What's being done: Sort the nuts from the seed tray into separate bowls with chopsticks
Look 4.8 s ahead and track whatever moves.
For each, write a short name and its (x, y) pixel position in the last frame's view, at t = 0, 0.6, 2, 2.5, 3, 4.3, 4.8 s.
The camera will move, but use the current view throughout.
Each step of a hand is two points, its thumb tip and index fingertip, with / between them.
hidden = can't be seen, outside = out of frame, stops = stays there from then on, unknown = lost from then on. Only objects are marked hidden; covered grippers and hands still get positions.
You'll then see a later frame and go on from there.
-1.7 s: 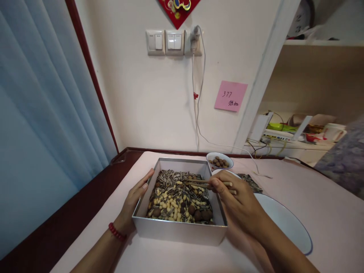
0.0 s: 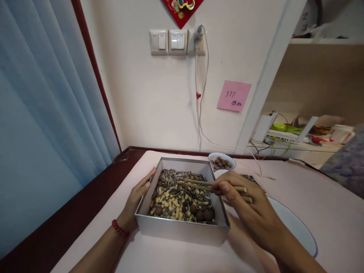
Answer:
pair of wooden chopsticks: (212, 187) (199, 197) (289, 170) (270, 172) (219, 194) (293, 168) (247, 181)
right hand: (221, 184)/(214, 191) (206, 193)/(205, 209) (300, 164)/(287, 166) (291, 169)/(273, 170) (223, 184)/(224, 199) (306, 159)/(293, 164) (262, 176)/(249, 181)

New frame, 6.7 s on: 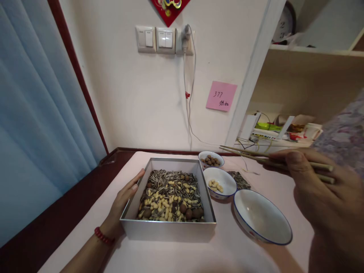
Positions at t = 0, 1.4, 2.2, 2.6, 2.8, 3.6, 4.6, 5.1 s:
pair of wooden chopsticks: (272, 159) (192, 200) (235, 175) (274, 160) (252, 164) (195, 192) (251, 161) (198, 183)
right hand: (289, 154)/(275, 156) (194, 192)/(198, 209) (245, 172)/(235, 175) (285, 153)/(274, 157) (268, 161)/(254, 161) (199, 185)/(198, 197) (259, 158)/(249, 159) (203, 178)/(200, 186)

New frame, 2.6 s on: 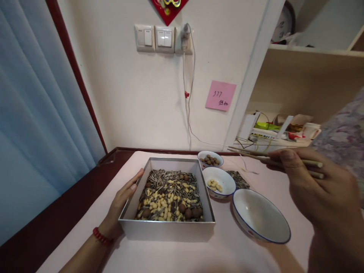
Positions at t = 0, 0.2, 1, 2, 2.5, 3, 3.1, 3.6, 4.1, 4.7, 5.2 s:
pair of wooden chopsticks: (273, 159) (251, 163) (194, 192) (250, 160) (197, 183) (193, 183) (195, 183) (230, 167) (255, 159) (198, 181) (196, 182)
right hand: (283, 153)/(272, 156) (267, 160)/(253, 160) (198, 185)/(197, 197) (258, 157)/(248, 159) (202, 178)/(199, 186) (198, 179)/(198, 189) (199, 178)/(200, 190) (237, 166)/(230, 169) (263, 155)/(256, 158) (203, 178)/(202, 188) (199, 178)/(201, 189)

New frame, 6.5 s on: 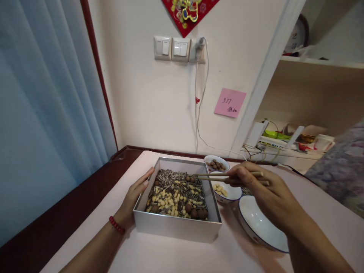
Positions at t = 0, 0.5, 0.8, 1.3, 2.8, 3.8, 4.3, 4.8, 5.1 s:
pair of wooden chopsticks: (229, 177) (189, 182) (179, 178) (188, 178) (181, 176) (273, 170) (234, 173) (176, 175) (175, 175)
right hand: (239, 171)/(230, 175) (196, 175)/(192, 179) (184, 170)/(183, 176) (196, 172)/(193, 176) (185, 168)/(184, 173) (288, 167)/(280, 166) (251, 168)/(240, 171) (180, 167)/(179, 172) (180, 166)/(179, 170)

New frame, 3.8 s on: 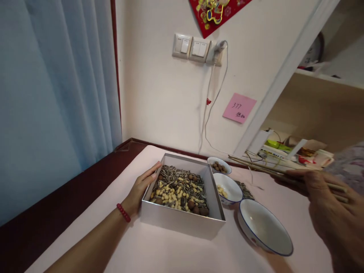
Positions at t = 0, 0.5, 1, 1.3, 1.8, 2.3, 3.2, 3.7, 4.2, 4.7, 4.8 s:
pair of wooden chopsticks: (282, 175) (244, 173) (185, 170) (184, 170) (184, 170) (243, 171) (260, 184) (256, 192) (274, 191) (254, 181) (229, 180)
right hand: (298, 173)/(288, 172) (263, 170)/(250, 172) (190, 163)/(187, 168) (190, 162)/(187, 166) (189, 162)/(187, 168) (261, 165)/(251, 167) (268, 178)/(262, 180) (263, 184)/(255, 190) (283, 186)/(274, 188) (273, 177)/(259, 180) (246, 176)/(234, 179)

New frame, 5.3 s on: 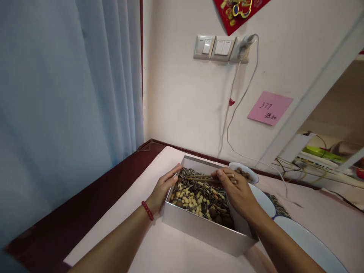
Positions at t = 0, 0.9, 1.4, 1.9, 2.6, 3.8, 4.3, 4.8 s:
pair of wooden chopsticks: (212, 179) (350, 209) (247, 191) (208, 190) (323, 206) (210, 179) (223, 181) (343, 209)
right hand: (218, 171)/(213, 177) outside/(362, 208) (267, 188)/(253, 190) (216, 187)/(213, 197) (360, 216)/(336, 212) (217, 173)/(213, 180) (235, 176)/(226, 179) outside/(351, 207)

